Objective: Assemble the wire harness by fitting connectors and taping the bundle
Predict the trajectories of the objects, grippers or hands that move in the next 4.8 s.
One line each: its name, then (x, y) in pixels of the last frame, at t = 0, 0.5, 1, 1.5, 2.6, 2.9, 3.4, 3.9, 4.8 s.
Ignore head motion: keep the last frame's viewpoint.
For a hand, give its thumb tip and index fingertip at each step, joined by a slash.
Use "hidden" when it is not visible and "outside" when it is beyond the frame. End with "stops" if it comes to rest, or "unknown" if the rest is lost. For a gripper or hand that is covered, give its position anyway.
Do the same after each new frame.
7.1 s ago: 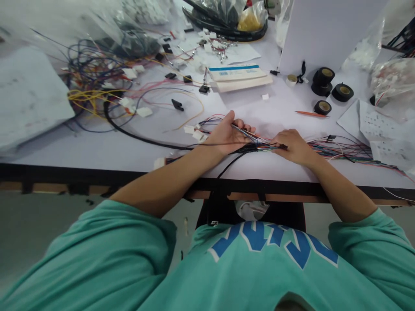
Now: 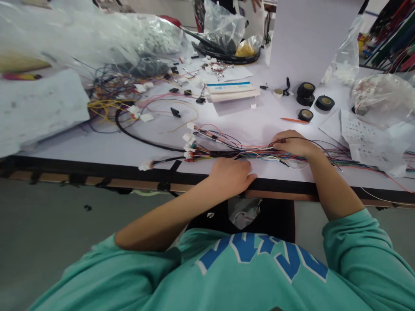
left hand: (253, 174)/(243, 171) (255, 160)/(255, 164) (256, 165)/(260, 159) (256, 164)/(260, 158) (258, 163)/(261, 156) (258, 163)/(261, 156) (257, 162)/(262, 155) (257, 161)/(261, 155) (255, 158)/(262, 157)
right hand: (275, 146)/(270, 149) (273, 142)/(267, 146) (270, 153)/(269, 153) (271, 152)/(271, 151) (272, 149)/(266, 150) (274, 148)/(263, 146) (274, 149)/(262, 147) unknown

